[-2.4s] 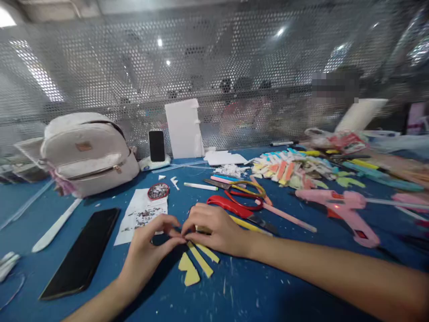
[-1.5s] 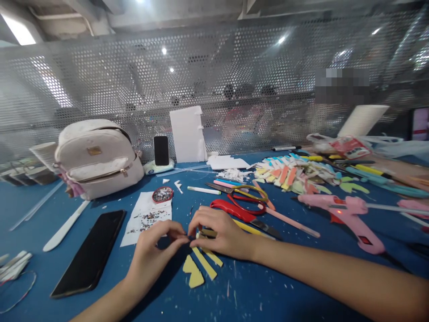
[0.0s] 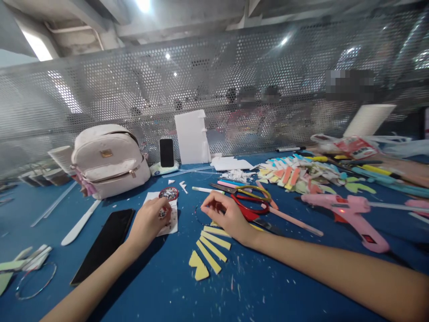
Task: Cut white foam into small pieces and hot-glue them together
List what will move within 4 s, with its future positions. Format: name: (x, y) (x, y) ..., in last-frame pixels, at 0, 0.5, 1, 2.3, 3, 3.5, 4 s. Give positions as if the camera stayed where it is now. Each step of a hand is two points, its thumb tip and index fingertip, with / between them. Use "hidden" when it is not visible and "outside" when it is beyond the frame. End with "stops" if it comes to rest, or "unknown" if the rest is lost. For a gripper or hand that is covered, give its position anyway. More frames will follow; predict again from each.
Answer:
left hand: (165, 210)/(169, 212) (159, 208)/(164, 208) (157, 211)/(165, 205) (159, 209)/(168, 198) (160, 209)/(165, 198) (161, 209)/(167, 202) (161, 208)/(167, 198)

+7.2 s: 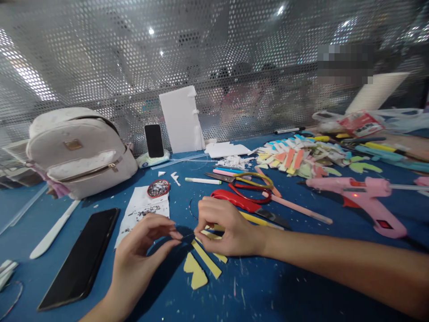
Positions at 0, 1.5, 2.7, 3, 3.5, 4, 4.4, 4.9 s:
thin beading string: (191, 212) (191, 212) (191, 212) (192, 212) (190, 220) (191, 213) (199, 212) (195, 220)
left hand: (174, 239)/(173, 227) (175, 240)/(176, 233) (176, 240)/(177, 232) (176, 236)/(177, 231) (176, 233)/(186, 230) (176, 221)/(205, 221) (184, 222)/(209, 216) (182, 230)/(180, 217)
right hand: (199, 230)/(205, 237) (199, 233)/(205, 240) (199, 235)/(203, 241) (195, 235)/(200, 239) (194, 230)/(196, 232) (195, 222)/(196, 222) (196, 221)/(198, 219) (198, 225)/(203, 229)

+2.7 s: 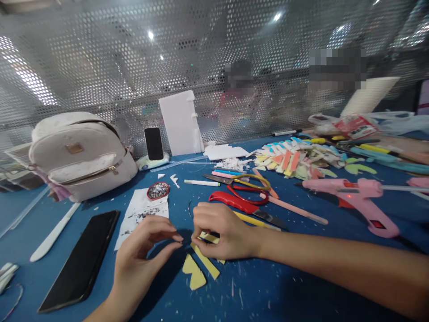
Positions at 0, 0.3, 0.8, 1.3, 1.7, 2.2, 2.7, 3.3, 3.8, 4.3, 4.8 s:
left hand: (175, 241)/(176, 233) (175, 237)/(176, 232) (175, 234)/(185, 231) (175, 221)/(203, 222) (182, 223)/(207, 217) (181, 231)/(179, 219) (180, 242)/(180, 230) (181, 243)/(180, 229) (181, 244)/(181, 232) (181, 247)/(182, 236) (183, 249)/(183, 239)
right hand: (197, 236)/(201, 242) (194, 236)/(198, 240) (192, 232)/(194, 233) (193, 223)/(194, 223) (195, 222)/(196, 220) (196, 226)/(201, 230) (193, 238)/(198, 243) (195, 238)/(200, 244) (195, 238)/(198, 245) (194, 243)/(199, 247) (194, 244)/(197, 248)

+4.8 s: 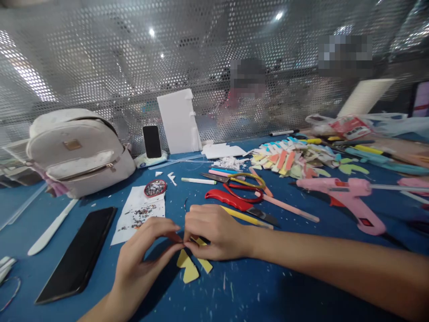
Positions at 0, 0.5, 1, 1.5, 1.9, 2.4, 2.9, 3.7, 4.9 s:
left hand: (177, 244)/(177, 234) (180, 245)/(179, 233) (173, 240)/(174, 226) (174, 239)/(173, 230) (176, 239)/(176, 230) (175, 234)/(175, 220) (175, 233)/(175, 219) (172, 236)/(170, 223) (173, 237)/(172, 224)
right hand: (187, 239)/(191, 243) (184, 241)/(190, 243) (185, 238)/(191, 238) (184, 239)/(187, 238) (184, 239)/(186, 240) (191, 215)/(191, 217) (192, 218)/(191, 218) (193, 218)/(197, 220) (194, 218)/(197, 222)

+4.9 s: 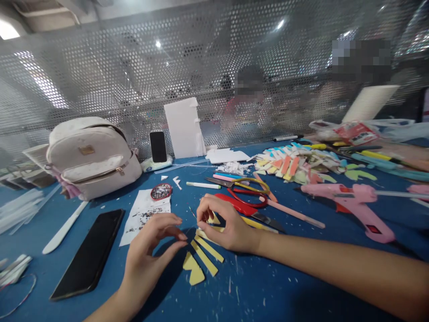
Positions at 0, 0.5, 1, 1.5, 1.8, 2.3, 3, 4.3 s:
thin beading string: (194, 215) (193, 214) (192, 213) (193, 216) (191, 219) (188, 233) (189, 233) (193, 217)
left hand: (180, 239)/(180, 226) (180, 239)/(180, 224) (178, 237)/(178, 223) (174, 232)/(172, 219) (174, 233)/(175, 221) (182, 241)/(184, 228) (183, 239)/(186, 224) (174, 237)/(174, 221)
right hand: (200, 221)/(203, 224) (200, 222)/(203, 226) (201, 223)/(205, 228) (203, 227)/(205, 230) (200, 229)/(202, 233) (192, 240)/(195, 243) (194, 237)/(197, 241) (201, 227)/(204, 231)

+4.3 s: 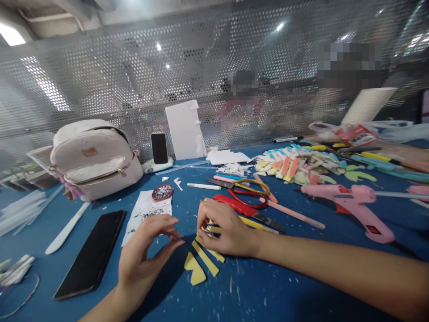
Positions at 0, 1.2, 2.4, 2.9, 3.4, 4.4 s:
thin beading string: (194, 217) (195, 217) (194, 235) (201, 214) (197, 218) (192, 222)
left hand: (175, 237)/(175, 221) (175, 237)/(174, 222) (191, 239)/(185, 225) (198, 215)/(195, 222) (196, 218)/(193, 224) (137, 214)/(139, 216)
right hand: (202, 227)/(205, 231) (202, 230)/(210, 234) (196, 239)/(200, 241) (206, 214)/(202, 222) (198, 218)/(198, 220) (195, 220)/(198, 223)

